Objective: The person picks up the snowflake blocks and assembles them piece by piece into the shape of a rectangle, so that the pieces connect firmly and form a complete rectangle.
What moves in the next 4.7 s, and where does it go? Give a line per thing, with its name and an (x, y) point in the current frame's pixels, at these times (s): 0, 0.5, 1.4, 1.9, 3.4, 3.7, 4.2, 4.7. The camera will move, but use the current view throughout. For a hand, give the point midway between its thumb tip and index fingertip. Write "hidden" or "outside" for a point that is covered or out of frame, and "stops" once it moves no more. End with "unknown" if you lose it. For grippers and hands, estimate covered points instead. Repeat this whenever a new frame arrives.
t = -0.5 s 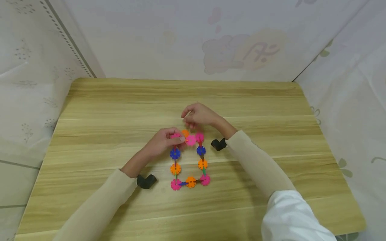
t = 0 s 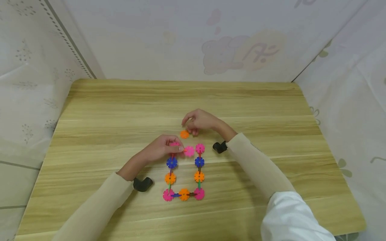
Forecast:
multicolored snowflake block frame: (185, 172) (185, 173) (185, 166) (185, 154) (188, 148) stops
orange snowflake block: (185, 135) (185, 134) (190, 125) (192, 121) (188, 122) stops
left hand: (179, 150) (178, 150) (176, 139) (172, 127) (171, 124) stops
right hand: (180, 127) (179, 134) (185, 128) (186, 121) (183, 126) (182, 124) (191, 116) (200, 119)

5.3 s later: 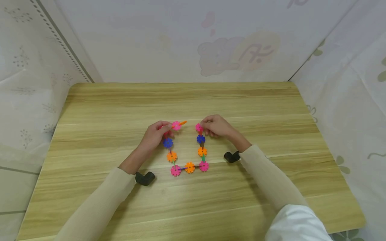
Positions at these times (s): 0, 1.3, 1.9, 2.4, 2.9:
right hand: (196, 126) (189, 119) stops

